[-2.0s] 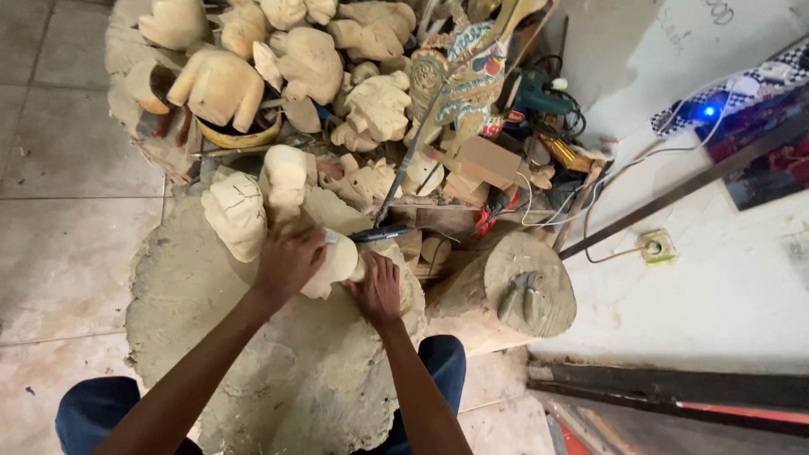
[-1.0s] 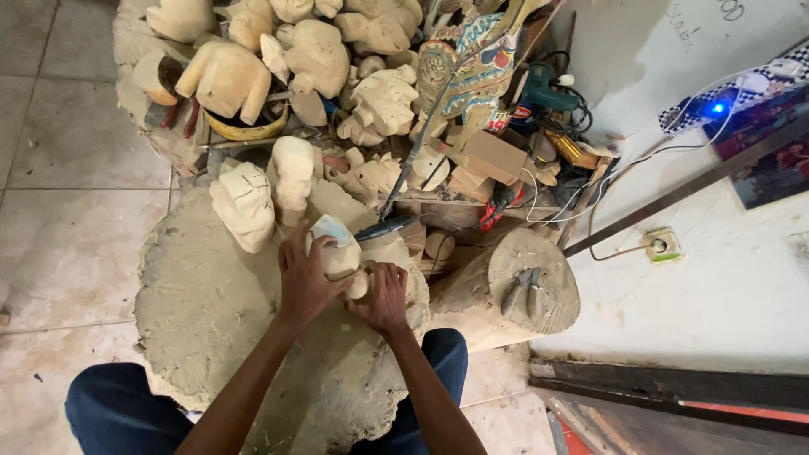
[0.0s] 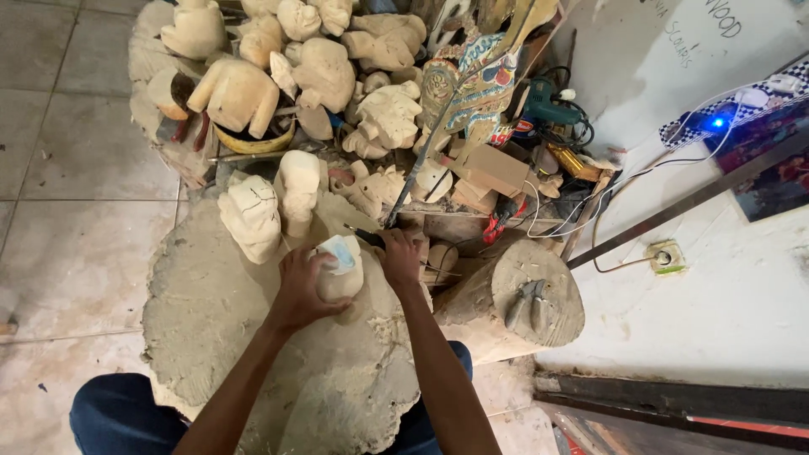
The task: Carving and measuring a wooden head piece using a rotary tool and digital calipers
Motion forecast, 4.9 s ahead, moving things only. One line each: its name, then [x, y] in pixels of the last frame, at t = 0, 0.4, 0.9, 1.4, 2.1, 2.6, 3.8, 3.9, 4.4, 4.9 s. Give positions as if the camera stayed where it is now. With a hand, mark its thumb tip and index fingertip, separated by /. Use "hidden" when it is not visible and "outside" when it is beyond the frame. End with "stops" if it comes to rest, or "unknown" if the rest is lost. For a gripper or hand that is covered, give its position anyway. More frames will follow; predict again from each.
small piece of sandpaper: [336, 255] [348, 258] [349, 259] [348, 258] [363, 270] [371, 269] [367, 275] [378, 268] [383, 263] [374, 265]
left hand: [352, 305]/[333, 263] [347, 314]/[346, 262] [353, 307]/[346, 262] [353, 309]/[338, 246] [357, 310]/[341, 241] [347, 310]/[338, 246] [353, 308]/[350, 247] stops
right hand: [375, 249]/[378, 232] [368, 251]/[375, 231] [384, 247]/[386, 232] [355, 270]/[349, 263] [359, 284]/[363, 273] [375, 272]/[368, 267] [370, 278]/[361, 279] [382, 272]/[378, 271] [388, 265]/[384, 263] [377, 264]/[370, 264]

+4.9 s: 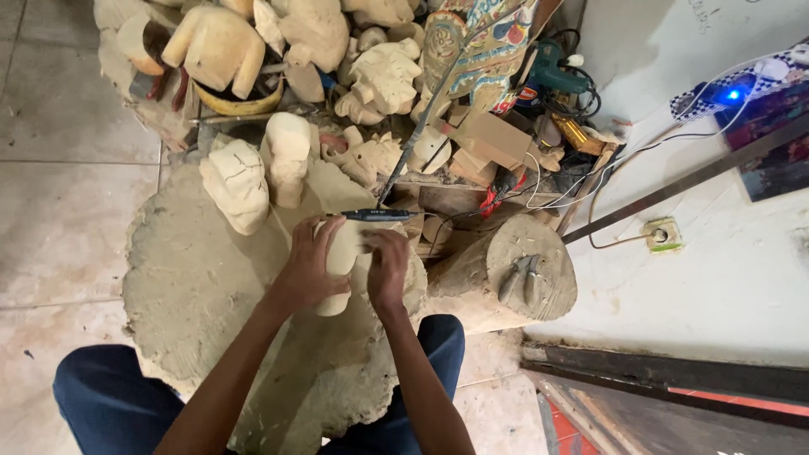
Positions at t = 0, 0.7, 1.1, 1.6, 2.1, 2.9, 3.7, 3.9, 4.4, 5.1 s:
small piece of sandpaper: [368, 240] [368, 239] [370, 244] [374, 241] [377, 233] [366, 242] [355, 252] [362, 249] [359, 243] [355, 235]
right hand: [371, 240]/[364, 240] [373, 238]/[367, 239] [376, 248]/[371, 246] [379, 240]/[374, 241] [381, 236]/[377, 235] [370, 242]/[361, 239] [358, 253]/[355, 257] [363, 249]/[358, 251] [361, 244]/[356, 245] [356, 236]/[353, 234]

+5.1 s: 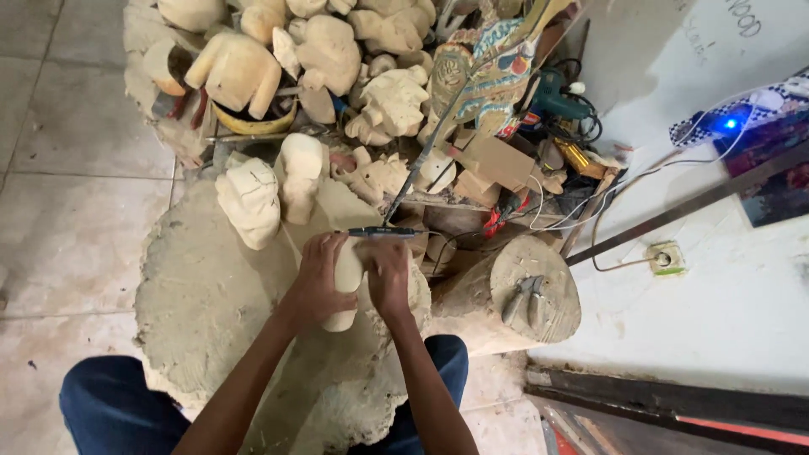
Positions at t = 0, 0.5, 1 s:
right hand: [364, 251]/[361, 249] [365, 259]/[360, 260] [362, 266]/[357, 267]

